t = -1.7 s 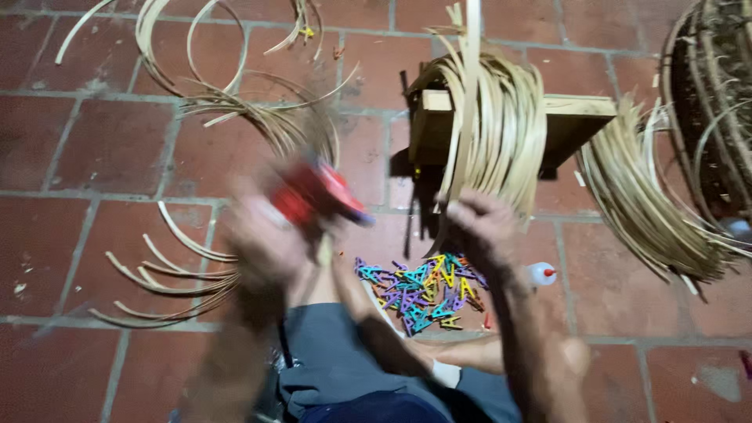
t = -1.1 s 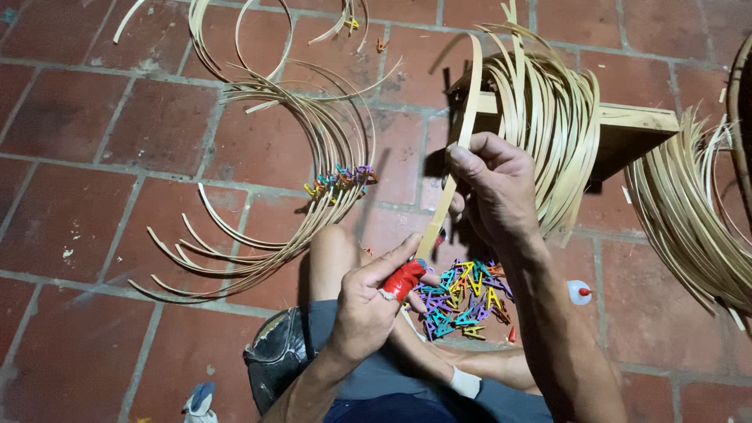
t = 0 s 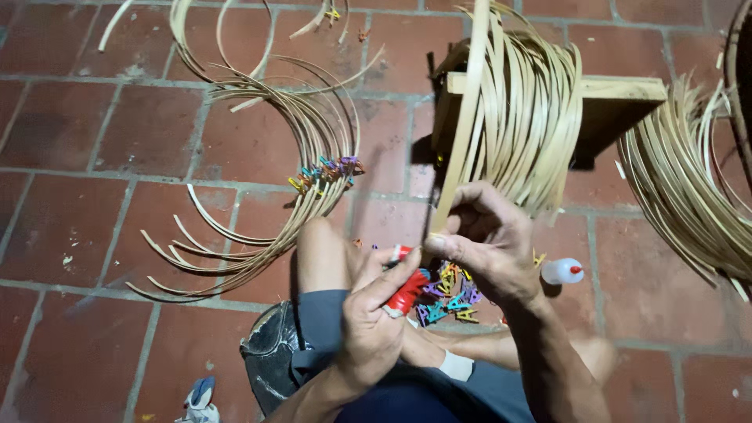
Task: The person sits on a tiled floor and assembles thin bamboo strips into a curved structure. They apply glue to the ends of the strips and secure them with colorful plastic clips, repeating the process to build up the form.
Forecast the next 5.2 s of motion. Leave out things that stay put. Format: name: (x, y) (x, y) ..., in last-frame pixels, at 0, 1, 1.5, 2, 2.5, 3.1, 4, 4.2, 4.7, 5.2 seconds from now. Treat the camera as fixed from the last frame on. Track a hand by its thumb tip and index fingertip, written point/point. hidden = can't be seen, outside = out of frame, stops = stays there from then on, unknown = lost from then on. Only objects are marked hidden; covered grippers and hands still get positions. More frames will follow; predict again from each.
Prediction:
long bamboo strip: (466, 118) (421, 163) (434, 161) (441, 162) (425, 162) (438, 162) (457, 164) (455, 165) (432, 177) (440, 180)
curved bamboo strip: hidden (414, 334) (408, 332) (411, 332) (393, 327) (379, 274) (373, 251) (373, 251) (401, 249) (409, 251)
white glue bottle with red nozzle: (562, 271) (562, 271) (562, 271) (562, 271) (562, 271) (537, 266) (462, 241) (465, 245) (562, 264) (560, 269)
left hand: (406, 293)/(419, 252) (413, 297)/(419, 261) (416, 294)/(422, 257) (427, 297)/(435, 258) (409, 287)/(411, 251) (422, 296)/(421, 252) (431, 310)/(431, 264) (429, 309)/(430, 263) (411, 303)/(417, 268) (416, 310)/(422, 279)
right hand: (435, 241)/(443, 206) (423, 267)/(423, 236) (429, 265)/(430, 235) (440, 281)/(437, 237) (541, 282)/(579, 286) (533, 292)/(570, 259) (507, 315)/(493, 248) (511, 316)/(500, 251) (554, 275)/(581, 264) (478, 303)/(486, 295)

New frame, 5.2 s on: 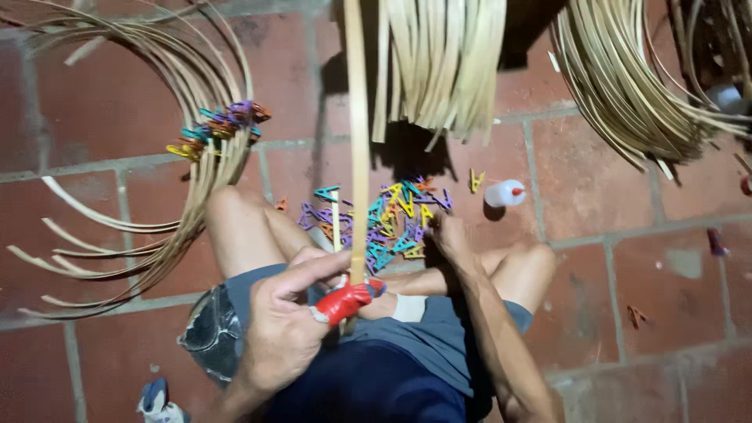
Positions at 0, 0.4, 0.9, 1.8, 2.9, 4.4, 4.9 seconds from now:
long bamboo strip: (358, 129) (391, 121) (401, 113) (332, 111) (412, 113) hidden hidden
curved bamboo strip: (336, 229) (323, 236) (323, 237) (350, 231) (337, 330) hidden hidden
orange plastic clip: hidden (453, 247) (418, 272) (376, 286) hidden hidden hidden
yellow plastic clip: (475, 181) (475, 181) (475, 181) hidden hidden (210, 161) (193, 158)
left hand: (355, 300)/(358, 259) (381, 306)/(379, 266) (387, 318)/(382, 270) (322, 336)/(329, 284) (387, 333)/(387, 309) (208, 178)/(212, 168) (230, 228)/(258, 197)
right hand: (433, 230)/(439, 220) (470, 254)/(470, 227) (446, 285)/(445, 254) (456, 174)/(456, 173) (357, 321)/(299, 290) (447, 267)/(449, 259) (396, 239)/(388, 229)

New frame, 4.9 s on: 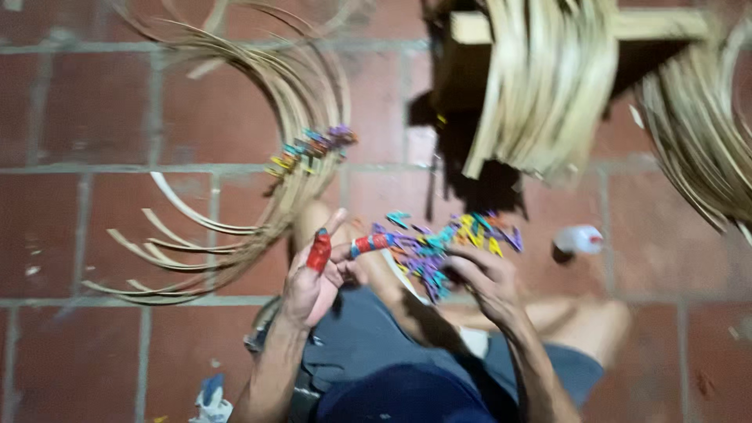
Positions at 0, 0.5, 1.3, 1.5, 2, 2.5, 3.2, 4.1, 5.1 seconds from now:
orange plastic clip: (705, 384) (705, 384) (705, 384) (705, 384) (705, 384) (705, 384) (669, 303) hidden (486, 273)
left hand: (319, 241)/(339, 214) (377, 317)/(451, 281) (493, 417)/(475, 286) (484, 358)/(479, 267) (464, 329)/(480, 286) (443, 349)/(466, 362) (409, 298)/(420, 290) (406, 292)/(417, 281) (380, 257)/(396, 249)
right hand: (462, 266)/(453, 255) (497, 366)/(493, 338) (495, 342)/(508, 331) (499, 339)/(516, 337) (509, 349)/(496, 340) (500, 387)/(493, 387) (653, 313)/(658, 302) (523, 100)/(535, 107) (579, 78)/(597, 74)

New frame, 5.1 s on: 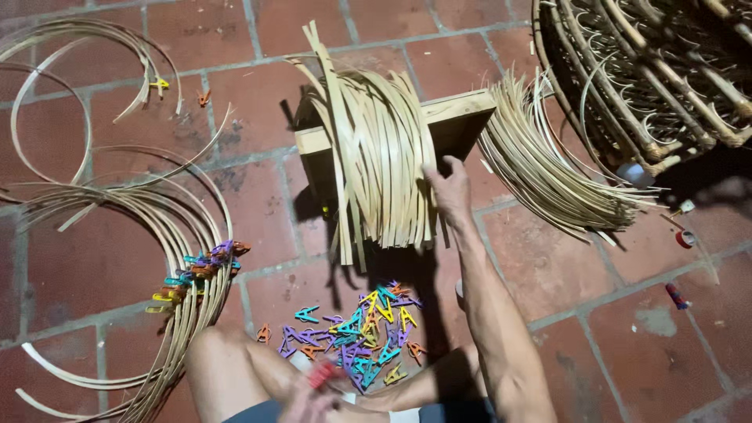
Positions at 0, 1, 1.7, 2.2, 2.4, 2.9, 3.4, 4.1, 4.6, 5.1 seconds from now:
small wooden stool: (447, 129) (439, 140) (470, 174) stops
bundle of wide bamboo strips: (376, 153) (377, 151) (391, 177) stops
long bamboo strip: hidden hidden (436, 153) (458, 150) (452, 168) (454, 173) (441, 179) (429, 200) (468, 219) (514, 242)
curved bamboo strip: hidden hidden hidden hidden hidden (435, 177) (417, 238) (395, 312) (384, 305) (374, 337)
left hand: (306, 360)/(324, 345) (303, 150)/(307, 115) (358, 181)/(321, 152) (372, 293)/(368, 271) (402, 287)/(393, 264) (425, 287)/(417, 269) (392, 280)/(390, 270) (371, 302)/(373, 296) (309, 260)/(303, 262) (294, 252)/(289, 248)
right hand: (429, 163)/(443, 156) (467, 149)/(473, 132) (433, 197)/(433, 197) (447, 209)/(448, 201) (446, 219)/(446, 211) (440, 240)/(439, 229) (441, 269)/(443, 262) (439, 300)/(444, 293) (451, 318)/(456, 318) (485, 376)/(480, 370)

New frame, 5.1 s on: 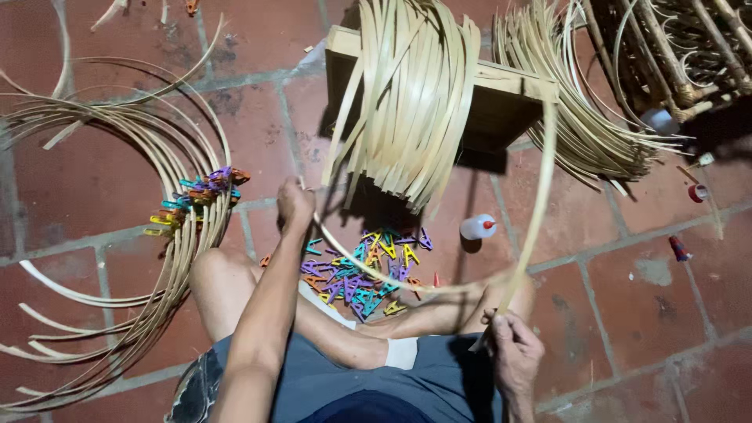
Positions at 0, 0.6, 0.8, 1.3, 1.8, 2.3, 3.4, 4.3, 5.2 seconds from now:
white glue bottle with red nozzle: (477, 227) (477, 227) (477, 227) (477, 227) (477, 227) (477, 227) (477, 227) (477, 245) (425, 400)
long bamboo strip: (543, 188) (434, 87) (356, 173) (319, 212) (340, 193) (339, 194) (323, 217) (343, 208) (366, 225)
curved bamboo strip: (382, 277) outside outside (244, 290) (239, 309) (236, 306) (305, 314) (325, 350) (340, 366)
left hand: (306, 187)/(300, 182) outside outside (286, 339)/(289, 317) (295, 343)/(296, 302) (296, 340)/(299, 304) (361, 365)/(359, 327) (377, 370)/(368, 326) (397, 386)/(392, 338)
right hand: (495, 318)/(489, 312) (428, 233)/(421, 227) (368, 225)/(359, 214) (328, 264)/(324, 259) (331, 237)/(332, 229) (329, 246)/(333, 237) (354, 352)/(361, 294) (472, 246)/(491, 226) (465, 365)/(449, 314)

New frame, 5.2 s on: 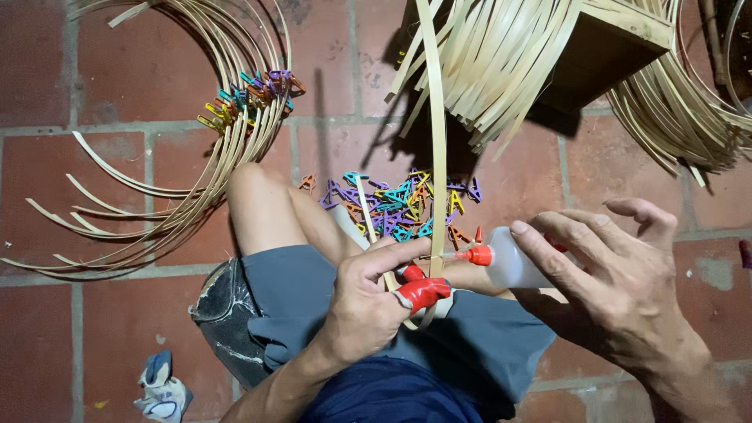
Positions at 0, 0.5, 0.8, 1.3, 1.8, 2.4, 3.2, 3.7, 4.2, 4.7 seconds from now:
white glue bottle with red nozzle: (517, 258) (537, 265) (541, 230) (549, 186) (545, 187) (545, 187) (545, 187) hidden hidden hidden
orange plastic clip: (458, 236) (458, 236) (458, 236) (458, 236) (455, 231) (462, 282) (448, 257) (445, 277) (237, 203) (14, 123)
long bamboo strip: (438, 123) (442, 126) (444, 130) (389, 124) (421, 122) (461, 130) (430, 118) (458, 114) (444, 79) outside
curved bamboo strip: (382, 264) (383, 265) (384, 263) (408, 303) (377, 223) (380, 233) (373, 222) (367, 228) (347, 195) (267, 233)
purple plastic clip: hidden hidden hidden hidden (472, 192) (472, 192) (468, 211) (462, 239) (358, 249) outside
left hand: (439, 292)/(439, 249) (443, 295)/(444, 249) (438, 294)/(433, 248) (397, 283)/(398, 240) (414, 288)/(415, 249) (430, 314)/(429, 276) (412, 298)/(413, 261) (419, 303)/(419, 288) (400, 304)/(401, 278) (129, 222)/(131, 204)
right hand: (513, 286)/(514, 225) (536, 299)/(516, 225) (527, 257)/(551, 195) (528, 198)/(558, 187) (453, 237)/(461, 231) (480, 302)/(456, 265) (467, 203)/(475, 202) (480, 250)/(430, 179) (396, 251)/(323, 200) (511, 165)/(511, 147)

